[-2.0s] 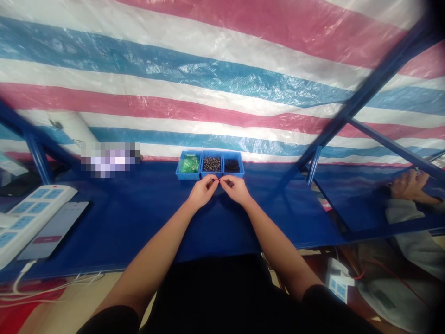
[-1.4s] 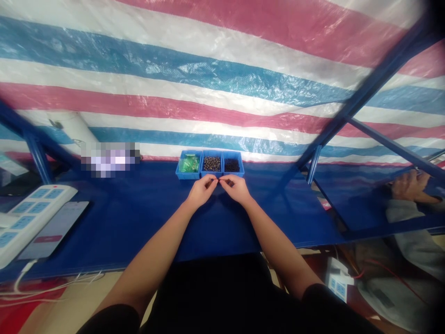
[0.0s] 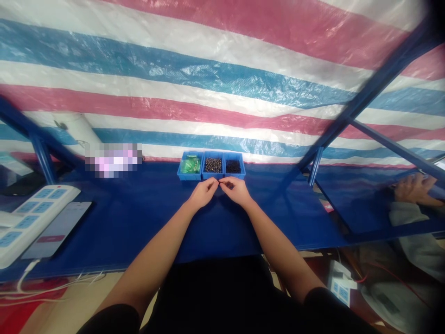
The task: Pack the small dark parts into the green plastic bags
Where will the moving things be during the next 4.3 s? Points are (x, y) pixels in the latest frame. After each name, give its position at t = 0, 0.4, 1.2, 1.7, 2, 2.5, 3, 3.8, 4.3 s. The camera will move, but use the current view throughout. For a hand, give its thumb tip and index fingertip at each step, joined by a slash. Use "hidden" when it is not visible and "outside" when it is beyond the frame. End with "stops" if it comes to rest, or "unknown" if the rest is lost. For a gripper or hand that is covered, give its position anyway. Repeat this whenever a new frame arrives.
small dark part: (219, 181) (219, 181) (219, 180) (220, 181) (231, 174) hidden hidden hidden hidden
right hand: (222, 185)/(219, 182) (222, 184)/(220, 182) (223, 184)/(220, 182) (223, 184)/(221, 183) (230, 175)/(231, 174) (225, 186)/(222, 182) (225, 188)/(223, 190) (224, 185)/(221, 183) (223, 185)/(220, 183)

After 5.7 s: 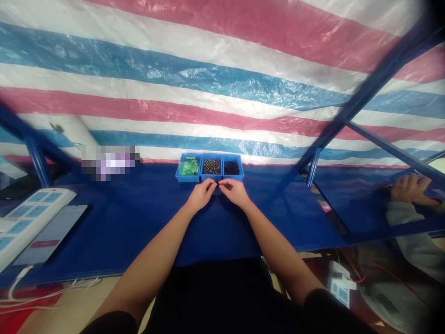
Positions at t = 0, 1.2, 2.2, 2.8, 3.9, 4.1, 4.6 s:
small dark part: (218, 183) (217, 184) (218, 183) (218, 182) (217, 183) (217, 183) (228, 172)
right hand: (221, 187)/(218, 184) (221, 187)/(218, 185) (221, 186)/(219, 183) (221, 186)/(219, 183) (221, 186)/(219, 183) (221, 186)/(219, 183) (228, 174)/(229, 170)

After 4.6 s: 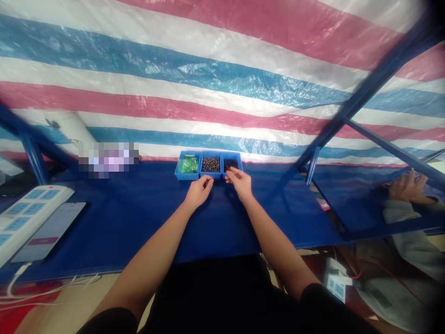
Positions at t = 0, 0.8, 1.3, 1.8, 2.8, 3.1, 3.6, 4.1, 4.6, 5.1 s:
left hand: (213, 181)/(212, 183) (203, 182)/(205, 180) (201, 183)/(202, 184) (202, 184)/(203, 182) (208, 185)/(208, 185) (217, 186)/(217, 185) (215, 183)/(215, 182) stops
right hand: (228, 172)/(229, 167) (222, 185)/(218, 181) (223, 185)/(221, 182) (222, 186)/(218, 180) (223, 187)/(221, 187) (221, 185)/(219, 185) (221, 182)/(219, 181) stops

